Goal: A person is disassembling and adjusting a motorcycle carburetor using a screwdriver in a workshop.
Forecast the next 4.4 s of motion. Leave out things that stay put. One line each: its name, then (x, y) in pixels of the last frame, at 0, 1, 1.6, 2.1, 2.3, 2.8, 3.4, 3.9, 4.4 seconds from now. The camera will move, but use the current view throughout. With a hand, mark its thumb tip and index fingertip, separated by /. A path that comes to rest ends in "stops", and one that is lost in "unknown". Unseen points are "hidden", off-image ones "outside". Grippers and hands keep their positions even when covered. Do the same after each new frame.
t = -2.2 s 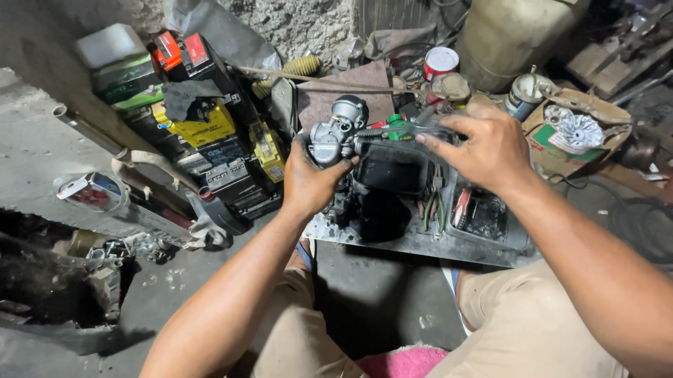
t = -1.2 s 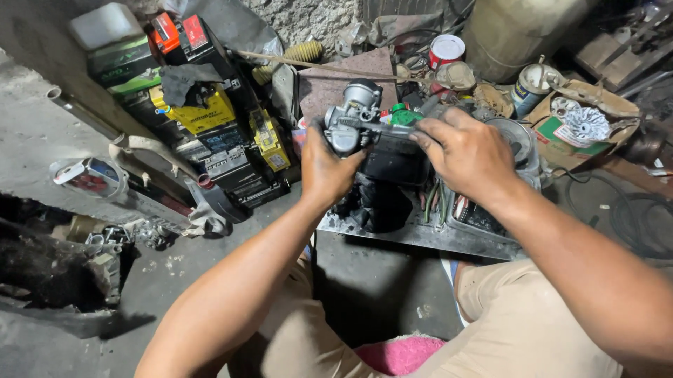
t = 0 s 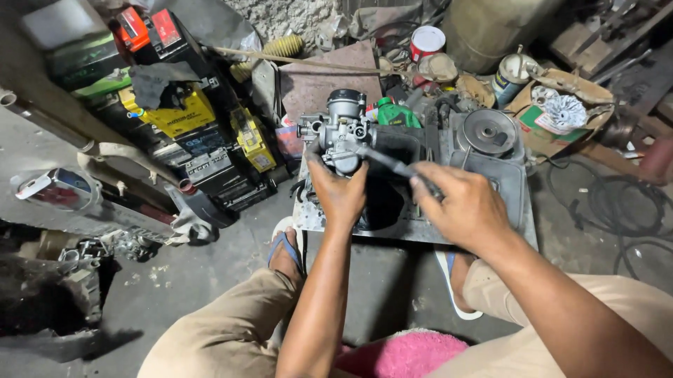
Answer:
silver carburetor with black cap: (345, 133) (356, 137) (375, 140) (395, 145) (410, 150) (411, 154) (408, 154) (409, 157) (384, 148)
small cleaning brush with green and black handle: (395, 166) (412, 164) (434, 139) (444, 139) (437, 141) (448, 153) (453, 140) (454, 149) (448, 145)
left hand: (367, 164)/(328, 142) (376, 165)/(334, 140) (391, 167)/(352, 143) (409, 173)/(372, 147) (423, 178)/(392, 152) (421, 183)/(390, 150) (418, 183)/(388, 151) (416, 181)/(396, 154) (404, 177)/(363, 150)
right hand: (418, 186)/(416, 171) (438, 183)/(441, 169) (460, 165)/(457, 148) (469, 163)/(468, 151) (465, 163)/(464, 154) (472, 174)/(475, 157) (480, 162)/(482, 143) (472, 163)/(476, 154) (473, 159)/(471, 149)

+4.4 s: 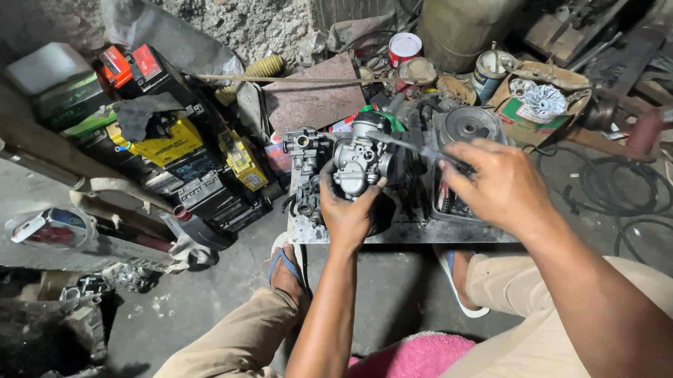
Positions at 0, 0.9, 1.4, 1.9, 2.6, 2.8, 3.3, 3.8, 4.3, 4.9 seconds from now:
silver carburetor with black cap: (363, 158) (363, 155) (358, 153) (365, 155) (370, 154) (367, 152) (367, 153) (355, 149) (356, 145) (347, 149)
small cleaning brush with green and black handle: (422, 150) (422, 141) (429, 146) (434, 136) (427, 138) (443, 129) (425, 137) (416, 146) (419, 153) (419, 154)
left hand: (384, 184)/(343, 161) (357, 178)/(356, 166) (352, 177)/(353, 166) (364, 179)/(349, 163) (374, 179)/(353, 163) (367, 177)/(350, 162) (370, 177)/(351, 163) (360, 168)/(341, 160) (359, 165)/(342, 153) (343, 171)/(334, 162)
right hand: (447, 162)/(445, 152) (452, 157)/(450, 141) (462, 160)/(462, 144) (465, 152)/(467, 134) (459, 153)/(462, 138) (471, 143)/(478, 126) (454, 153)/(459, 135) (441, 159)/(436, 149) (439, 166)/(435, 152) (443, 172)/(440, 161)

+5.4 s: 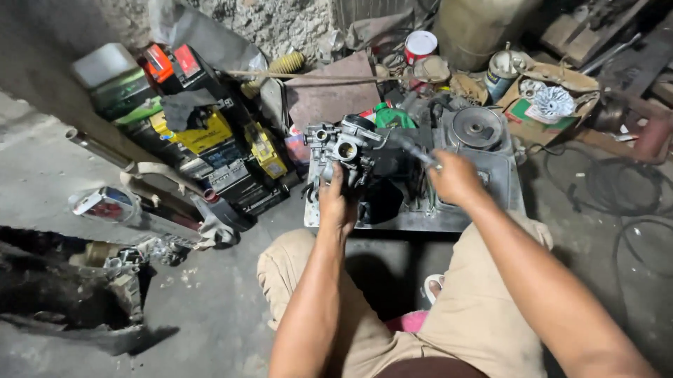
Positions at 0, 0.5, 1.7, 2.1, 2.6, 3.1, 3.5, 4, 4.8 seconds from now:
silver carburetor with black cap: (348, 148) (350, 146) (351, 154) (347, 150) (347, 146) (346, 144) (336, 140) (330, 139) (330, 143)
small cleaning brush with green and black handle: (414, 150) (407, 151) (395, 130) (393, 140) (395, 145) (373, 151) (368, 171) (359, 177) (365, 176)
left hand: (335, 159)/(336, 156) (335, 153)/(330, 152) (353, 166)/(337, 153) (361, 169)/(329, 147) (352, 166)/(327, 149) (335, 165)/(325, 151) (303, 150)/(314, 148) (296, 154)/(311, 154) (299, 156)/(311, 156)
right hand: (433, 172)/(434, 157) (424, 166)/(423, 155) (411, 128)/(430, 109) (409, 139)/(431, 123) (410, 143)/(435, 125) (385, 153)/(410, 146) (385, 177)/(393, 173) (374, 184)/(377, 181) (379, 186)/(381, 187)

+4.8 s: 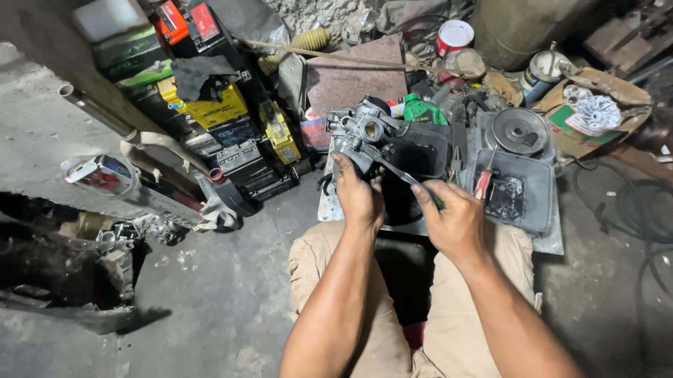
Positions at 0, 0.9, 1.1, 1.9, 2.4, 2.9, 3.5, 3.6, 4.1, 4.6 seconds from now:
small cleaning brush with green and black handle: (402, 174) (401, 170) (411, 167) (401, 166) (401, 171) (398, 176) (428, 166) (426, 169) (395, 164) (397, 162)
left hand: (331, 144)/(341, 145) (328, 150)/(353, 154) (325, 149)/(349, 150) (328, 150)/(353, 155) (328, 144)/(355, 149) (327, 145)/(348, 143) (327, 152)/(348, 148) (325, 152)/(347, 149) (335, 149)/(339, 148) (368, 147)/(332, 142)
right hand: (417, 187)/(418, 189) (417, 181)/(419, 182) (429, 183)/(430, 184) (416, 176)/(418, 176) (415, 182)/(419, 182) (412, 186)/(417, 182) (443, 177)/(449, 180) (440, 180)/(446, 182) (408, 175)/(414, 173) (415, 177)/(416, 176)

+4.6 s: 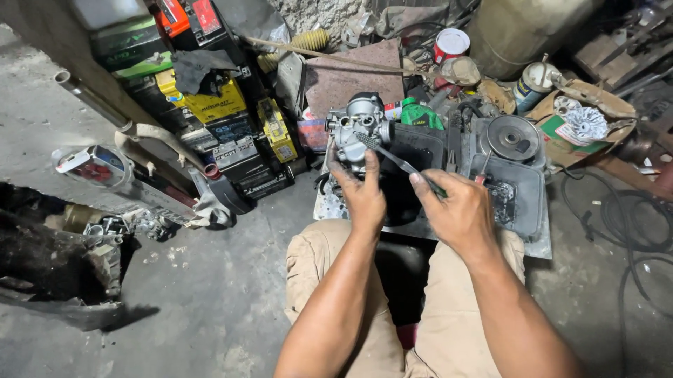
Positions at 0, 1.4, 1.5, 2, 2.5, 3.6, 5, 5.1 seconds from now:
silver carburetor with black cap: (360, 131) (383, 140) (383, 138) (375, 140) (385, 140) (398, 137) (409, 143) (408, 144)
small cleaning brush with green and black handle: (402, 164) (418, 149) (422, 146) (417, 167) (429, 169) (440, 135) (467, 142) (461, 142)
left hand: (374, 148)/(337, 143) (400, 176)/(361, 141) (402, 175)/(362, 140) (399, 168)/(355, 143) (409, 167)/(364, 141) (411, 171)/(369, 134) (414, 182)/(388, 141) (413, 182)/(389, 139)
right hand: (419, 179)/(419, 179) (447, 159)/(454, 160) (449, 158)/(454, 157) (425, 182)/(424, 179) (439, 178)/(436, 184) (452, 148)/(454, 155) (493, 159)/(497, 160) (481, 158)/(489, 159)

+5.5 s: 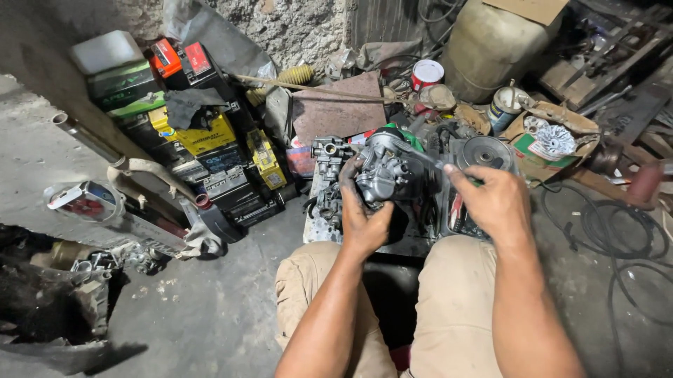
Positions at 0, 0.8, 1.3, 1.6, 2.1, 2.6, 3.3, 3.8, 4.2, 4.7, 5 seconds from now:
silver carburetor with black cap: (382, 168) (372, 165) (372, 165) (391, 170) (376, 170) (371, 168) (360, 166) stops
small cleaning brush with green and black handle: (434, 162) (425, 162) (424, 170) (428, 178) (424, 179) (415, 177) (421, 178) (428, 179) (426, 180) (441, 174) (419, 182)
left hand: (389, 204)/(363, 165) (385, 196)/(348, 163) (385, 190)/(347, 164) (371, 187)/(359, 175) (336, 173)/(355, 171) (355, 171)/(364, 176) (322, 169)/(363, 165) (324, 170)/(365, 167) (325, 169)/(367, 168) stops
right hand: (454, 173)/(463, 175) (446, 177)/(451, 180) (440, 180)/(441, 183) (435, 183)/(431, 187) (431, 187)/(429, 195) (425, 188)/(422, 194) (430, 190)/(431, 192) (439, 189)/(433, 199) (438, 190)/(433, 202) (444, 185)/(440, 195) (428, 189)/(425, 199)

